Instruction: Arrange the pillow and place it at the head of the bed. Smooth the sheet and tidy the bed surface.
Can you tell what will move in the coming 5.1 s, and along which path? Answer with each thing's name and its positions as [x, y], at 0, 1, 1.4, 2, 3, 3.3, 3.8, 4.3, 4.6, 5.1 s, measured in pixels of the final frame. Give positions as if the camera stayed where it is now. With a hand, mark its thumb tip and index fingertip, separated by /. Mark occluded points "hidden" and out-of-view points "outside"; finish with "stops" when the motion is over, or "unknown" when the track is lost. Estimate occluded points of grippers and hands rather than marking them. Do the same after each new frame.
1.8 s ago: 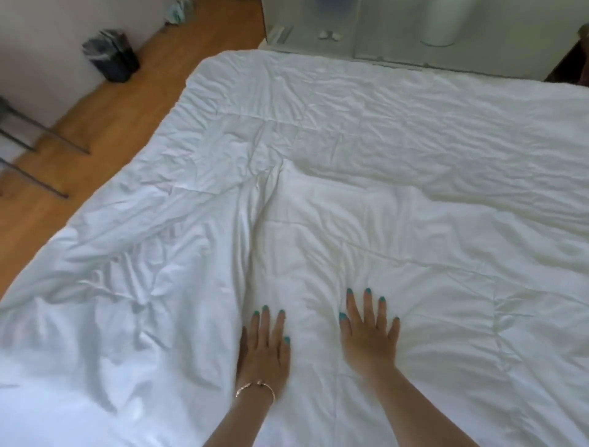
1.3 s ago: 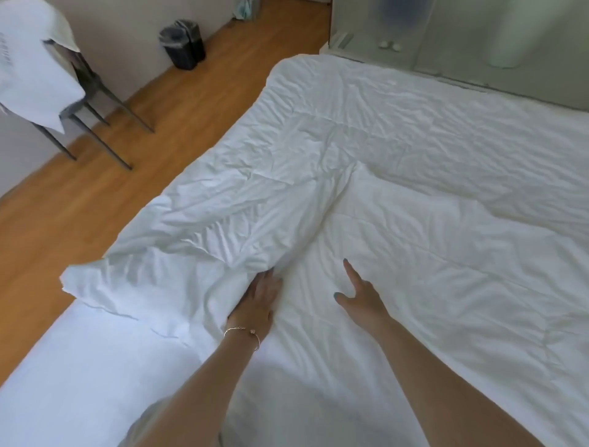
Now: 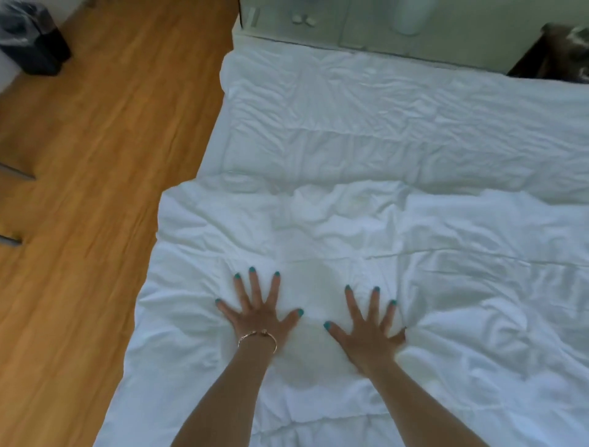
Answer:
white quilted duvet: [377, 235] [413, 244] [416, 240] [422, 233] [447, 228] [427, 223] [411, 221] [405, 233] [408, 230] [400, 237]
left hand: [299, 307]/[273, 273] [296, 301]/[269, 269] [346, 302]/[325, 265] [354, 367]/[373, 296] [348, 353]/[370, 292] [346, 347]/[371, 293] [347, 357]/[373, 293] [339, 352]/[370, 292] [346, 352]/[368, 296] outside
right hand: [326, 322]/[352, 288] [394, 384]/[423, 329] [398, 385]/[428, 321] [411, 383]/[420, 314] [399, 370]/[420, 310] [400, 371]/[420, 311] [395, 379]/[423, 327] [386, 382]/[420, 330] [375, 417]/[387, 386] outside

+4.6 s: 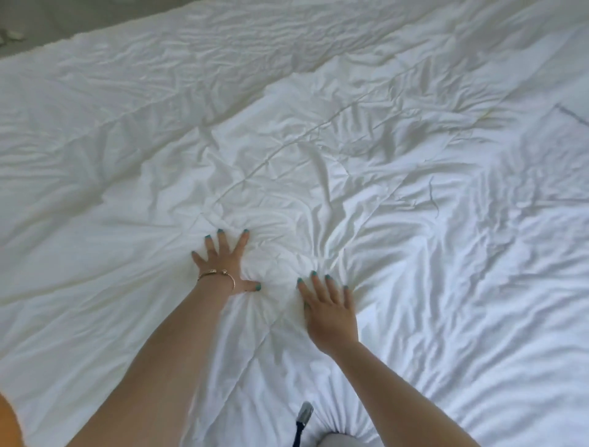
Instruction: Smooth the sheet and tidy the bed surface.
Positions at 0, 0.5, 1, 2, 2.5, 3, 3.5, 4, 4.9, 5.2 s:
white quilted duvet: [248, 161] [225, 166] [193, 166] [217, 143] [217, 143] [213, 158] [177, 154] [160, 130] [154, 115] [159, 114]
left hand: [261, 283]/[243, 230] outside outside outside/[49, 382] outside/[18, 293] [21, 301]/[36, 257] outside outside outside outside
right hand: [305, 302]/[301, 275] outside outside outside outside outside outside outside outside/[1, 183] outside/[10, 222]

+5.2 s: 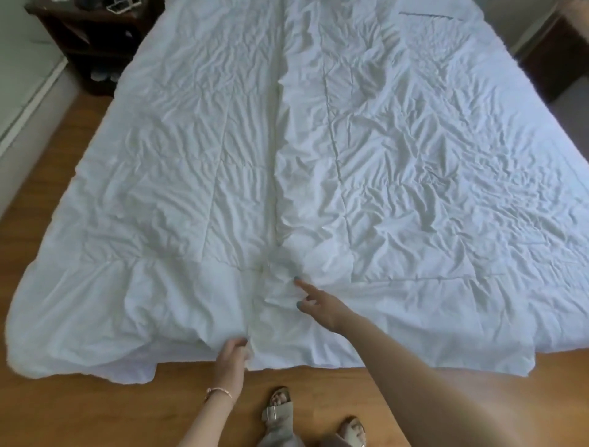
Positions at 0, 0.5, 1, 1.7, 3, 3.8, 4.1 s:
white quilted duvet: [281, 152] [292, 157] [312, 174] [346, 197] [314, 211] [272, 187] [241, 177]
left hand: [250, 350]/[252, 343] [317, 242]/[284, 231] [337, 286]/[333, 263] [407, 347]/[393, 294] [346, 308]/[327, 280] [211, 370]/[215, 351] [136, 364]/[152, 326]
right hand: [296, 304]/[295, 280] [364, 280]/[352, 265] [427, 291]/[447, 265] [533, 322]/[561, 294] [354, 311]/[357, 280] [257, 368]/[267, 323] [189, 366]/[203, 319]

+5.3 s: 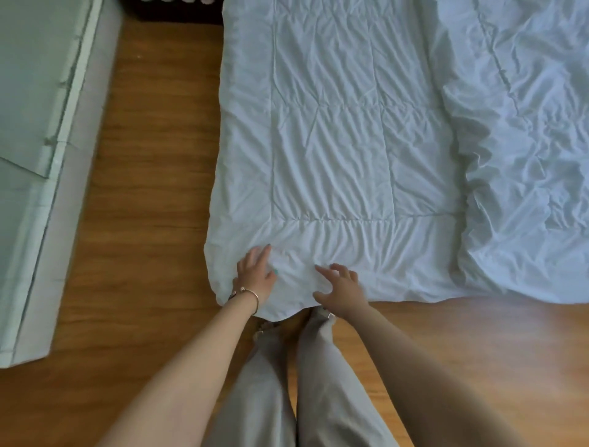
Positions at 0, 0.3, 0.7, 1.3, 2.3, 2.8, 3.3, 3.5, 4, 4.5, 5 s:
white quilted duvet: [414, 138] [385, 139] [335, 153] [315, 136] [497, 58] outside outside outside outside outside outside
left hand: [272, 270]/[268, 246] [258, 241]/[234, 218] [246, 245]/[221, 209] [222, 252]/[223, 231] [426, 114]/[459, 79] outside outside outside outside outside [566, 294]/[543, 251]
right hand: [316, 293]/[316, 265] [279, 275]/[282, 244] [249, 242]/[279, 224] [245, 249]/[272, 229] [550, 242]/[548, 190] outside outside outside outside outside outside

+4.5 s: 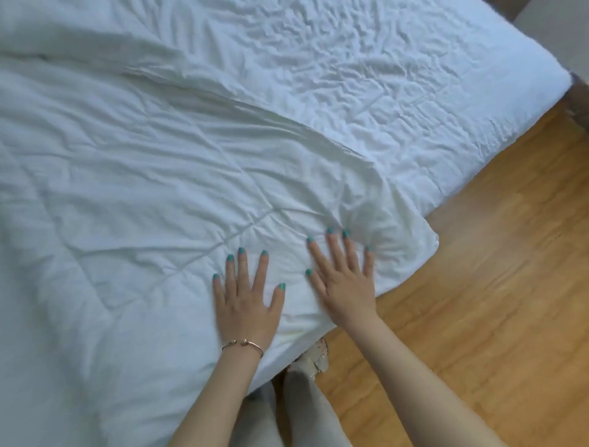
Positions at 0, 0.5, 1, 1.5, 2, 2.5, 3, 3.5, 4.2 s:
white quilted duvet: [184, 194] [170, 221] [155, 215] [173, 203] [183, 220] [184, 240] [184, 193] [207, 165] [207, 165]
left hand: [278, 287]/[260, 256] [223, 404]/[168, 372] [175, 432]/[120, 413] [177, 426]/[132, 406] outside/[117, 428] outside/[150, 420] [234, 408]/[189, 394] outside outside
right hand: [310, 269]/[313, 238] [267, 368]/[252, 318] [343, 312]/[333, 258] [362, 258]/[387, 196] [391, 246]/[395, 203] [371, 261]/[352, 224] [360, 290]/[346, 256] outside/[353, 429] outside

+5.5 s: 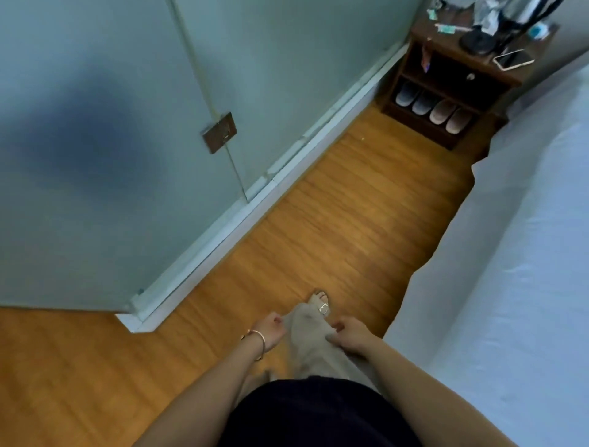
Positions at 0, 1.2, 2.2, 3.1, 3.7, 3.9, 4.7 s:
left hand: [287, 327]/[285, 325] [493, 102]/[488, 106] outside outside outside outside outside
right hand: [326, 336]/[331, 329] [495, 127]/[492, 139] outside outside outside outside outside

